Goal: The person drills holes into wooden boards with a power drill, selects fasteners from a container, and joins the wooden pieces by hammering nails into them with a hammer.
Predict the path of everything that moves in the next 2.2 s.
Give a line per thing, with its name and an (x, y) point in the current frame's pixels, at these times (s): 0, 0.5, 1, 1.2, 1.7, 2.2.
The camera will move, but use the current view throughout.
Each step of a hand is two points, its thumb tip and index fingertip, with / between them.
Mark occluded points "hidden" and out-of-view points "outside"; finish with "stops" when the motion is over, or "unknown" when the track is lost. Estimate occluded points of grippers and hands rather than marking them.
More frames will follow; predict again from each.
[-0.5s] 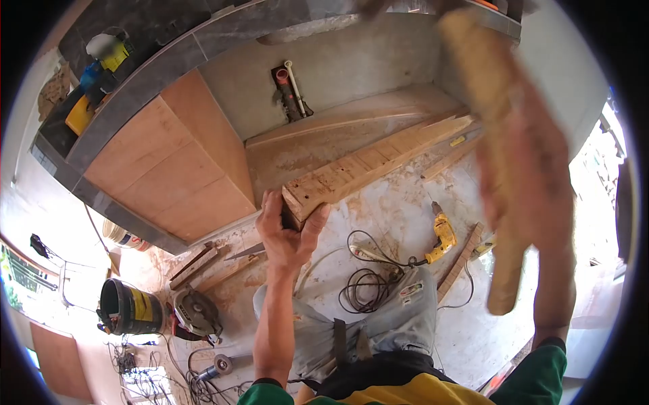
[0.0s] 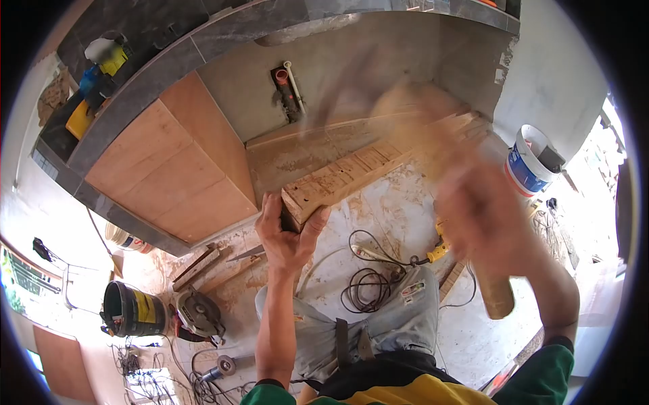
claw hammer with wooden handle: (431, 152) (392, 201) (429, 181) (420, 192) stops
left hand: (323, 208)/(300, 189) (326, 211)/(300, 190) (323, 208)/(295, 188) (294, 214)/(276, 204) (232, 217)/(244, 211) (285, 142)/(306, 148)
right hand: (470, 162)/(443, 101) (430, 201)/(404, 144) (445, 190)/(423, 140) (431, 205)/(411, 161) (430, 205)/(411, 160) (430, 211)/(411, 166)

